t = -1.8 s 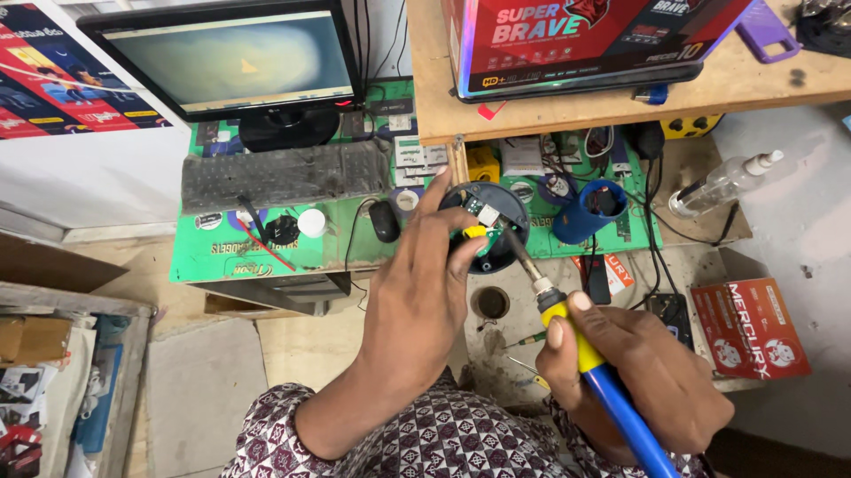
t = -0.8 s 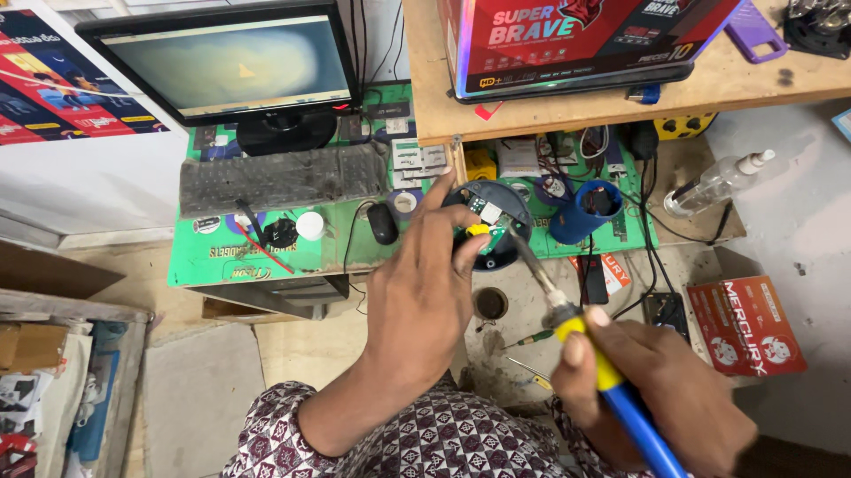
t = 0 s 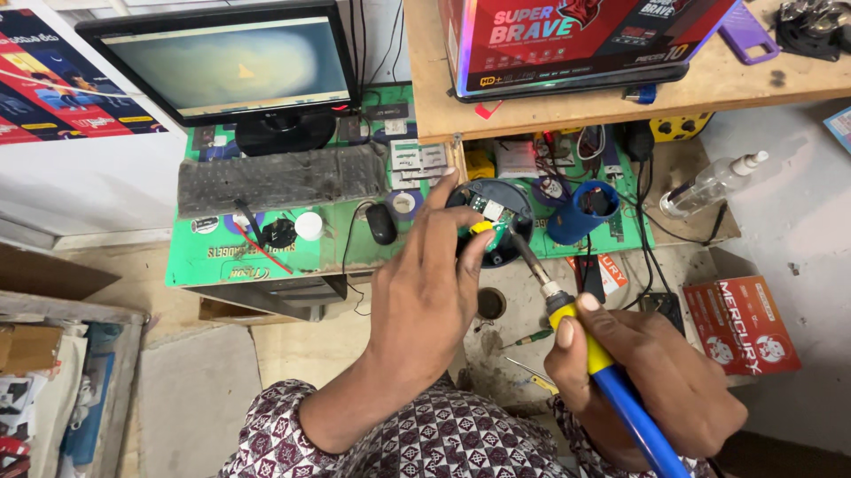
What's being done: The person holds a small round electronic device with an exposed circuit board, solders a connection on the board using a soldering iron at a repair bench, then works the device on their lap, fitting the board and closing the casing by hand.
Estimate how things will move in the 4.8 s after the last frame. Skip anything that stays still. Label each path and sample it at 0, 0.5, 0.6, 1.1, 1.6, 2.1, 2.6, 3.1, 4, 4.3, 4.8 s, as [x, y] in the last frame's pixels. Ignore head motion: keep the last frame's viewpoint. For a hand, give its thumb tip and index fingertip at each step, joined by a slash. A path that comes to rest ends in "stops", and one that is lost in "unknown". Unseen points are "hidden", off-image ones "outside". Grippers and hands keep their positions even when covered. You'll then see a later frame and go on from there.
left hand: [484, 239]/[465, 218] [488, 242]/[466, 221] [490, 239]/[468, 221] [489, 239]/[465, 222] [488, 240]/[464, 223] [481, 236]/[463, 222] [482, 236]/[459, 220] [484, 233]/[460, 217] [487, 239]/[459, 194] [489, 236]/[461, 217] [490, 236]/[461, 222]
right hand: [571, 313]/[593, 296] [568, 312]/[591, 299] [571, 315]/[590, 299] [570, 314]/[591, 304] [554, 315]/[576, 305] [563, 312]/[586, 306] [565, 317]/[586, 304] [567, 317]/[591, 301] [558, 302]/[583, 287] stops

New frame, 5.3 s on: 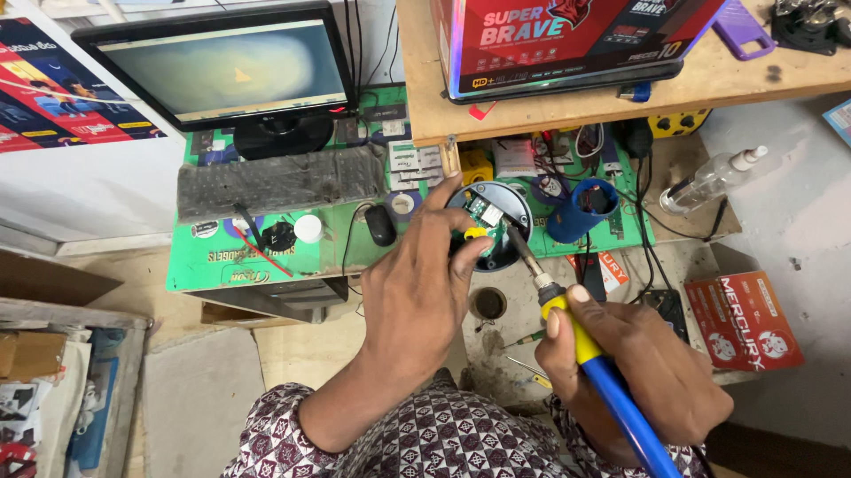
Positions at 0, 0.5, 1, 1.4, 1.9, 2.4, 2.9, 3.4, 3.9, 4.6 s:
round black cap with green circuit board: [489, 224] [488, 226] [452, 268] [417, 353] [412, 371] [456, 377] [476, 393] [437, 384] [405, 395] [399, 426]
blue and yellow soldering iron: [589, 355] [629, 382] [723, 305] [524, 206] [498, 197] [496, 199] stops
small yellow plastic piece: [475, 232] [474, 231] [433, 273] [402, 353] [404, 364] [462, 363] [504, 321] [533, 293] [545, 316] [545, 316]
left hand: [487, 237]/[456, 222] [481, 241]/[456, 215] [442, 278]/[418, 266] [394, 353]/[399, 350] [394, 359]/[404, 364] [457, 352]/[457, 356] [483, 371]/[478, 370] [433, 375]/[432, 360] [405, 392]/[402, 364] [406, 409]/[401, 385]
right hand: [556, 305]/[579, 292] [582, 333]/[597, 322] [705, 279]/[721, 289] [507, 193]/[510, 183] [476, 194]/[476, 184] [478, 380]/[478, 348] [496, 382]/[500, 375] [542, 282]/[542, 277] [616, 109]/[613, 115] [556, 38]/[562, 49]

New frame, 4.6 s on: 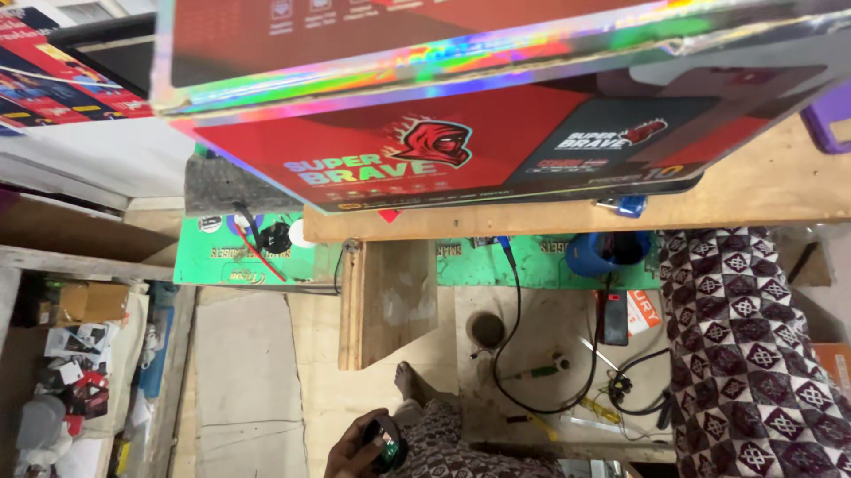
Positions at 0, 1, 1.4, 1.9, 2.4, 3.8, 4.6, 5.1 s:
round black cap with green circuit board: [383, 442] [396, 389] [289, 396] [161, 461] [61, 454] outside [123, 439] [193, 384]
left hand: [391, 427]/[392, 398] [389, 386]/[391, 367] [277, 394]/[282, 378] [147, 468]/[149, 454] [46, 467]/[56, 456] outside [114, 431]/[156, 404] [194, 375]/[228, 371]
right hand: [603, 24]/[612, 37] [662, 251]/[657, 257] outside outside outside outside outside/[176, 476] [242, 421]/[260, 411]

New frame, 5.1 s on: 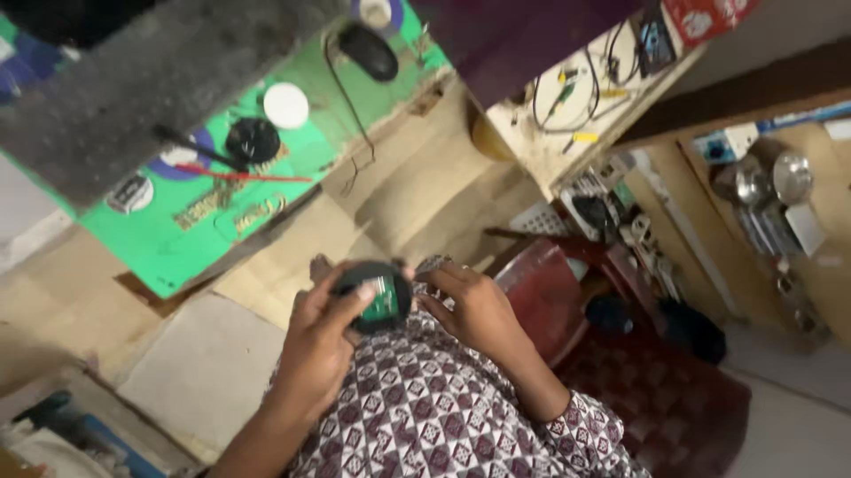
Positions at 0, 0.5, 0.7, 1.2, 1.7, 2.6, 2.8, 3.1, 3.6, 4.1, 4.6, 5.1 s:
round black cap with green circuit board: [372, 299] [471, 236] [510, 233] [490, 245] [382, 268] [208, 336] [200, 306] [184, 290] [173, 296] [177, 282] [170, 271] [164, 258]
blue cylindrical speaker body with wires: hidden hidden outside outside outside [184, 193] [185, 197] [185, 197] [180, 200] [181, 203] [191, 197] [192, 196]
left hand: [370, 287]/[385, 264] [462, 234]/[467, 205] [498, 231]/[502, 205] [474, 250]/[477, 223] [358, 283]/[360, 253] [168, 380]/[190, 320] [165, 352]/[184, 298] [154, 339]/[163, 282] [129, 331]/[141, 266] [137, 314]/[142, 248] [138, 304]/[131, 237] [163, 239]/[139, 225]
right hand: [420, 300]/[425, 280] [545, 161]/[549, 146] [601, 29]/outside outside unknown

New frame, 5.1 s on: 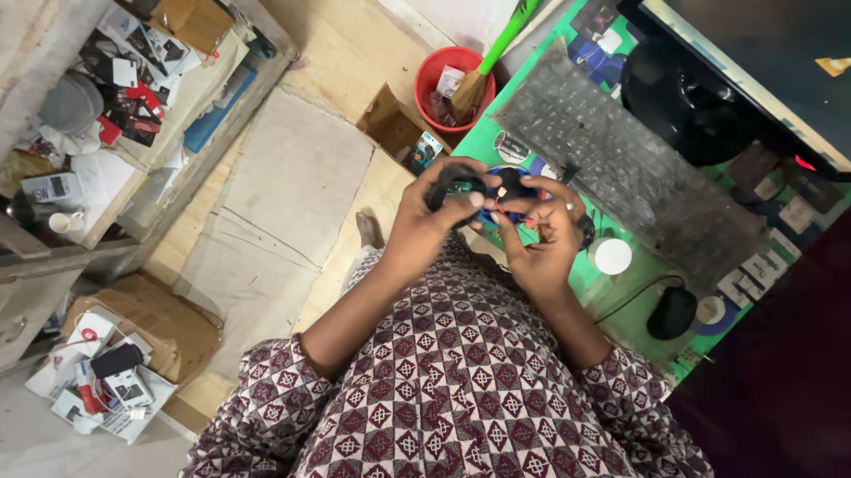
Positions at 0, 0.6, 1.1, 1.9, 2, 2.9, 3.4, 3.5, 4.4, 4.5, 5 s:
round black cap with green circuit board: [456, 194] [450, 190] [445, 191] [457, 204] [459, 208] [464, 207] [472, 216] stops
left hand: [475, 194]/[481, 169] [486, 202]/[474, 171] [482, 200]/[469, 170] [438, 191]/[473, 168] [441, 197]/[476, 171] [447, 186]/[484, 170] [463, 220]/[492, 170] [462, 220]/[490, 170] [463, 239]/[491, 181] stops
right hand: [497, 213]/[529, 221] [483, 217]/[538, 194] [484, 209]/[499, 201] [483, 223]/[494, 216] [482, 224]/[493, 217] [485, 225]/[489, 220] [480, 231]/[482, 224] [477, 232]/[482, 227] [477, 241]/[477, 236] stops

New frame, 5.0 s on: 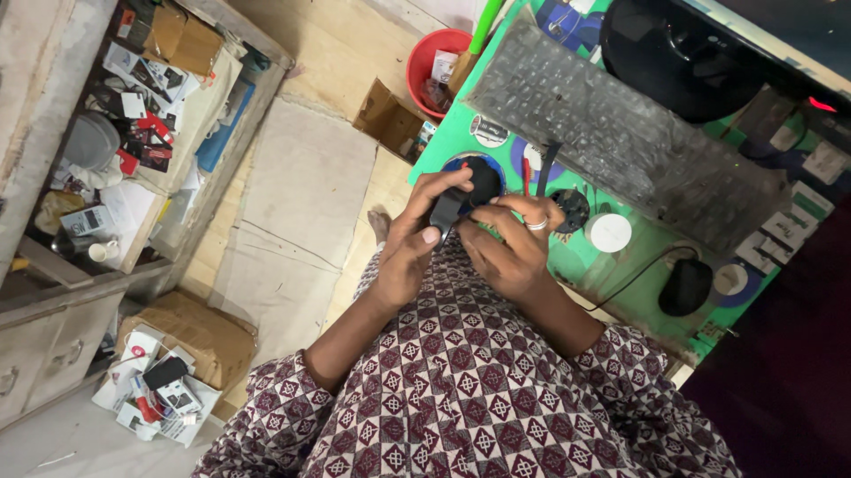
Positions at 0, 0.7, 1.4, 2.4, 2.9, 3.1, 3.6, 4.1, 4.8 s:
round black cap with green circuit board: [447, 212] [447, 213] [444, 211] [445, 213] [443, 215] [442, 213] [439, 218] [436, 218] [433, 225]
left hand: [433, 236]/[466, 173] [434, 233]/[468, 174] [431, 233]/[463, 169] [433, 233]/[464, 172] [433, 235]/[464, 174] [432, 237]/[463, 175] [432, 242]/[459, 186] [426, 239]/[453, 184] [427, 236]/[445, 194]

